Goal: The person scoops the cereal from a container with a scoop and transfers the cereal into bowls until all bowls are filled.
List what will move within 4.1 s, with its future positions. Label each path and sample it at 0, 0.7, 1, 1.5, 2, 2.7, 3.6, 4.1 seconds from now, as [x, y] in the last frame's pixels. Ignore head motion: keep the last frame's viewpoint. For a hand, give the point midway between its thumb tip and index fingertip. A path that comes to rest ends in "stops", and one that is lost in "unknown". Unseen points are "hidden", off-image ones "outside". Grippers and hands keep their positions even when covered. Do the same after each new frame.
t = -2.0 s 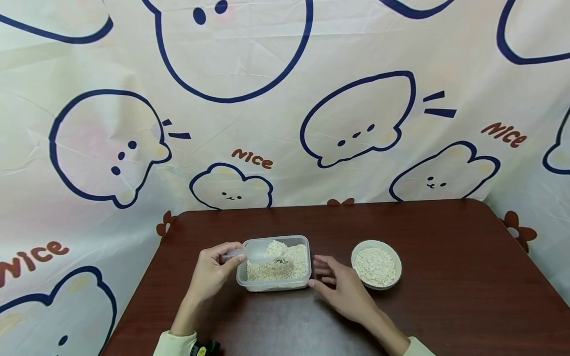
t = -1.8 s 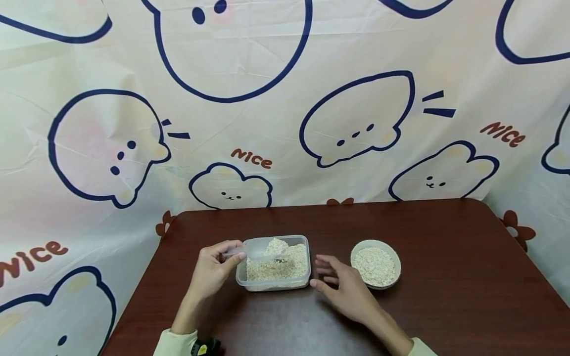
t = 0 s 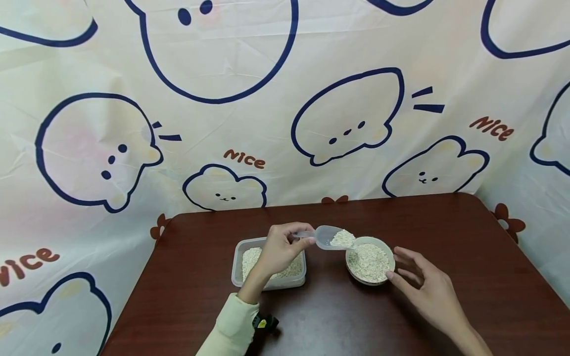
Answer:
translucent plastic scoop: [327, 237] [345, 242] [346, 243] [345, 240] [345, 238] [335, 236] [299, 231] [273, 234]
left hand: [310, 238] [330, 238] [333, 240] [330, 237] [329, 235] [319, 236] [280, 231] [254, 235]
right hand: [384, 261] [382, 265] [381, 266] [381, 266] [381, 266] [384, 262] [376, 256] [356, 257]

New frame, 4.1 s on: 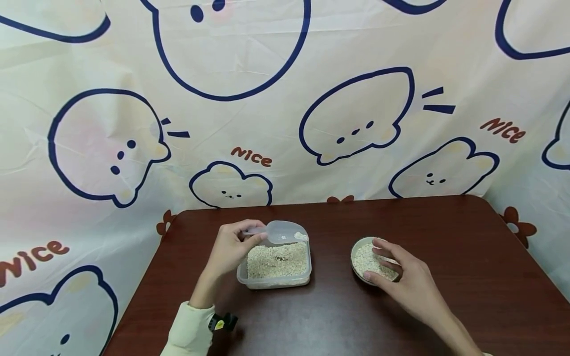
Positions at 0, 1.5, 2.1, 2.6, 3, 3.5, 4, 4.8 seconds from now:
translucent plastic scoop: [279, 232] [245, 251] [259, 259] [277, 258] [283, 257] [278, 253] [265, 249] [262, 241]
left hand: [260, 233] [228, 252] [244, 260] [264, 258] [271, 259] [263, 255] [247, 252] [242, 246]
right hand: [362, 257] [303, 268] [299, 265] [299, 265] [299, 265] [300, 265] [300, 266] [313, 264]

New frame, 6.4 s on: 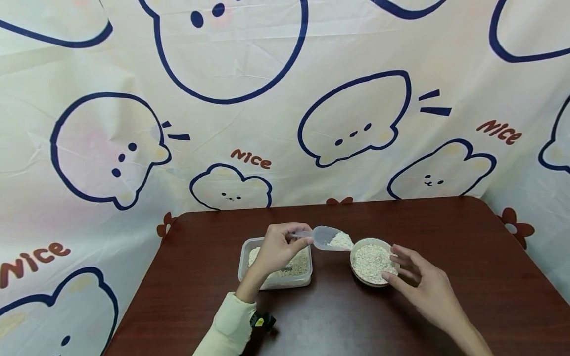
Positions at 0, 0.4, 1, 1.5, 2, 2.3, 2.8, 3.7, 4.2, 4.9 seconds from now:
translucent plastic scoop: [324, 237] [338, 240] [352, 240] [352, 237] [349, 236] [344, 235] [306, 232] [259, 241] [257, 248] [287, 252]
left hand: [308, 238] [323, 239] [337, 237] [336, 234] [333, 232] [326, 233] [287, 232] [241, 243] [245, 249] [273, 256]
right hand: [380, 260] [387, 262] [387, 267] [387, 269] [387, 268] [389, 264] [376, 259] [321, 265] [303, 266] [300, 265]

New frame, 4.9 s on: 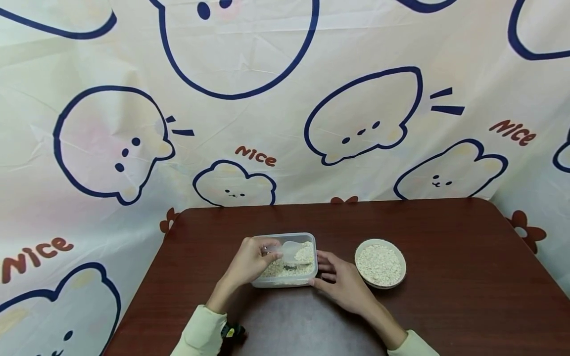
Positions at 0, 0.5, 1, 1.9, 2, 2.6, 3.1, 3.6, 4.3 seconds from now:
translucent plastic scoop: [290, 251] [286, 248] [272, 244] [279, 239] [282, 239] [305, 235] [328, 237] [343, 241] [361, 244]
left hand: [277, 255] [271, 249] [254, 246] [259, 242] [263, 242] [287, 238] [310, 238] [327, 240] [345, 241]
right hand: [304, 265] [305, 265] [306, 264] [312, 264] [314, 264] [333, 262] [357, 263] [378, 263] [396, 264]

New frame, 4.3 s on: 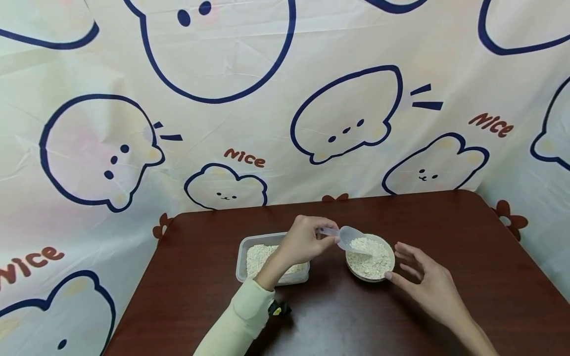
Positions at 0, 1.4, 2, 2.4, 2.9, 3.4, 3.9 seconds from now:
translucent plastic scoop: [349, 239] [346, 237] [336, 234] [319, 234] [293, 237] [269, 247] [263, 256]
left hand: [334, 237] [331, 235] [319, 236] [302, 235] [275, 240] [252, 250] [245, 260]

